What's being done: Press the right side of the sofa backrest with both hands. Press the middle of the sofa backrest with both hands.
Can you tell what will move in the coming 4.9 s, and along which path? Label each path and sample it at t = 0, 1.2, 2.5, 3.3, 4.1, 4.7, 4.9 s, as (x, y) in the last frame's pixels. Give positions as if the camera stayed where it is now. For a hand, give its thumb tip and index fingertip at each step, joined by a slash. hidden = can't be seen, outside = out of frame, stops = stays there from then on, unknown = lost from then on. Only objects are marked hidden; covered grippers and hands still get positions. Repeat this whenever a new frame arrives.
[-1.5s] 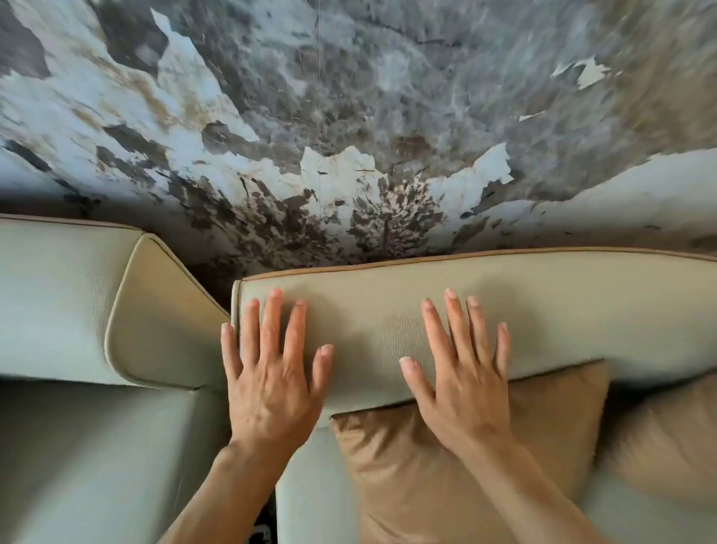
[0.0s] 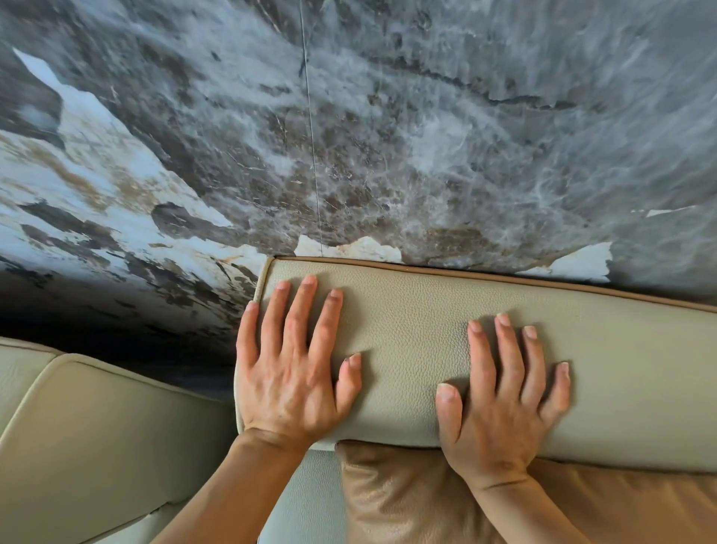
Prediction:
beige leather sofa section with curved armrest: (95, 449) (95, 449) (95, 449) (95, 449) (92, 394) (111, 407) (115, 409)
left hand: (347, 343)/(323, 286) (341, 360)/(323, 287) unknown
right hand: (453, 367)/(485, 317) (450, 393)/(487, 328) unknown

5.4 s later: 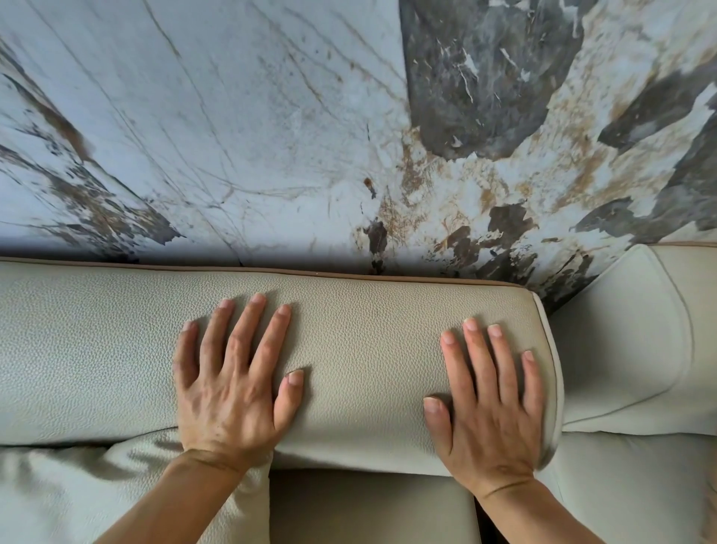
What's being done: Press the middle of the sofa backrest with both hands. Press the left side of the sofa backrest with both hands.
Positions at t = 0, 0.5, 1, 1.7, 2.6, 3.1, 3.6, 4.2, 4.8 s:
beige leather sofa section with curved armrest: (314, 421) (313, 395) (315, 392) outside stops
left hand: (292, 357)/(272, 301) (297, 317)/(276, 267) (301, 314)/(280, 264) (288, 445)/(260, 357) unknown
right hand: (437, 380)/(456, 321) (430, 331)/(447, 278) (428, 326)/(445, 274) (470, 414)/(475, 323) unknown

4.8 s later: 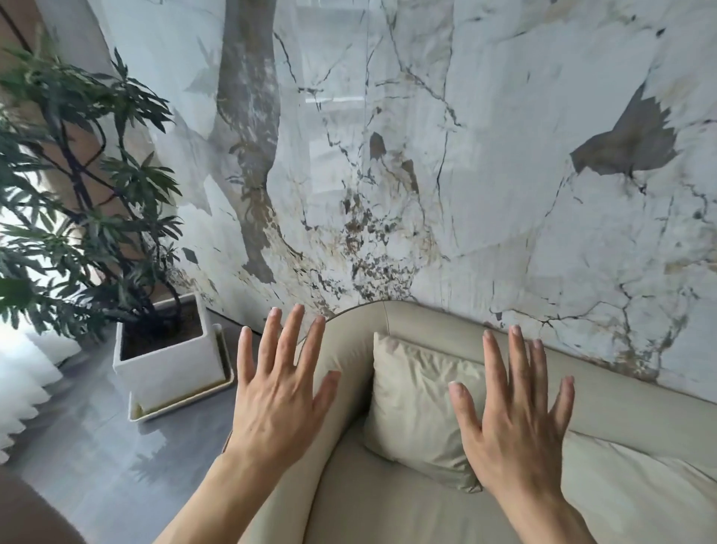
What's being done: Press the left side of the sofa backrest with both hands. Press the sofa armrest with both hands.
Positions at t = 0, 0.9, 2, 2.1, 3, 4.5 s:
beige leather sofa section with curved armrest: (459, 482) (459, 482) (459, 482) (459, 482) (459, 482) (373, 448)
left hand: (333, 367)/(316, 319) (303, 279)/(313, 253) (342, 265)/(367, 250) (332, 272)/(360, 256) (294, 271)/(323, 277) (320, 348)/(338, 353)
right hand: (460, 379)/(493, 337) (349, 311)/(389, 291) (315, 295)/(348, 300) (298, 302)/(326, 310) (260, 285)/(268, 298) (293, 379)/(304, 397)

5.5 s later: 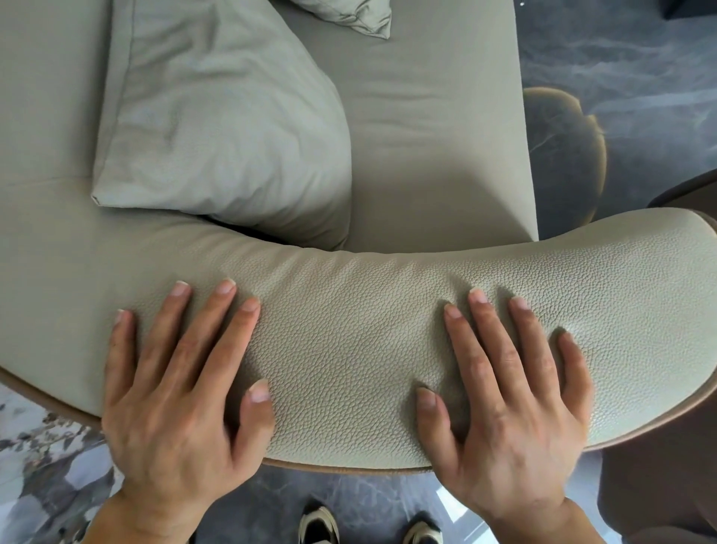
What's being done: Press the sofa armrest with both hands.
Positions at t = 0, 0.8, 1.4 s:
beige leather sofa section with curved armrest: (364, 213) (347, 152) (336, 142)
left hand: (257, 369)/(247, 299) (256, 310)/(245, 244) (254, 335)/(226, 254)
right hand: (426, 381)/(456, 307) (421, 322)/(452, 253) (426, 364)/(466, 271)

